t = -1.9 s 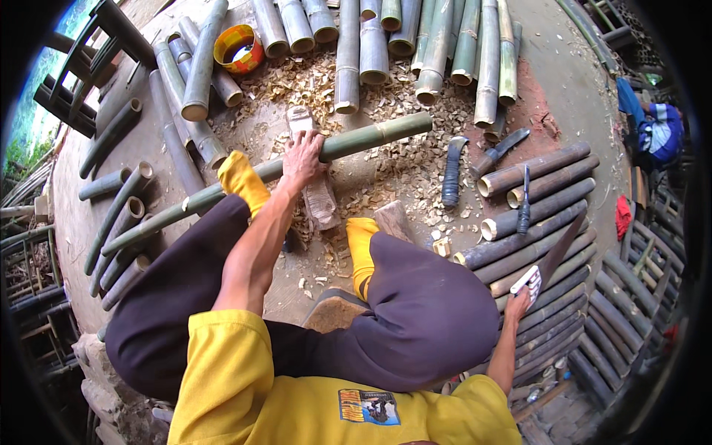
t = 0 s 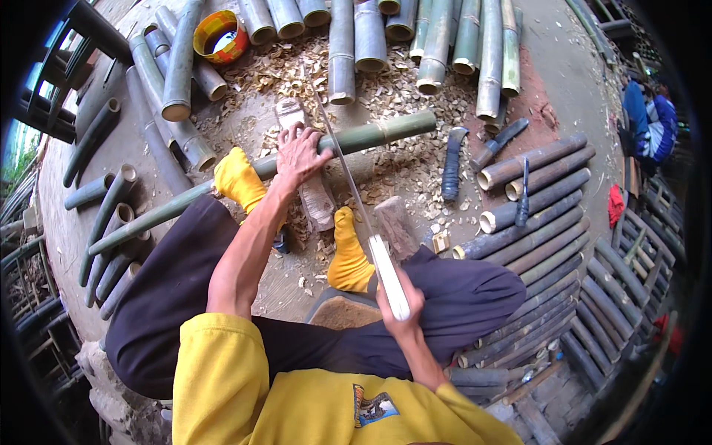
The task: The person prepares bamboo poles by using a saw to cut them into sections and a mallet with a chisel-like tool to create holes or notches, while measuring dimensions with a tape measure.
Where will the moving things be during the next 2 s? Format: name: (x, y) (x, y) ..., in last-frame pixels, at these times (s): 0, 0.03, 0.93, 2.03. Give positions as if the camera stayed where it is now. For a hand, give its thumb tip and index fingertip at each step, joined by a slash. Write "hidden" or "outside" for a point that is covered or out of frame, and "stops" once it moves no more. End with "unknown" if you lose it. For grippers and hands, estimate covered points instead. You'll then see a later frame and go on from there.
hand saw with white handle: (363, 211) (371, 228) (377, 253) (362, 216)
left hand: (334, 152)/(323, 135) (334, 155)/(323, 135) (321, 161)/(319, 135) (317, 161)/(315, 139)
right hand: (385, 290)/(393, 266) (389, 304)/(399, 278) (398, 325)/(406, 300) (383, 289)/(387, 269)

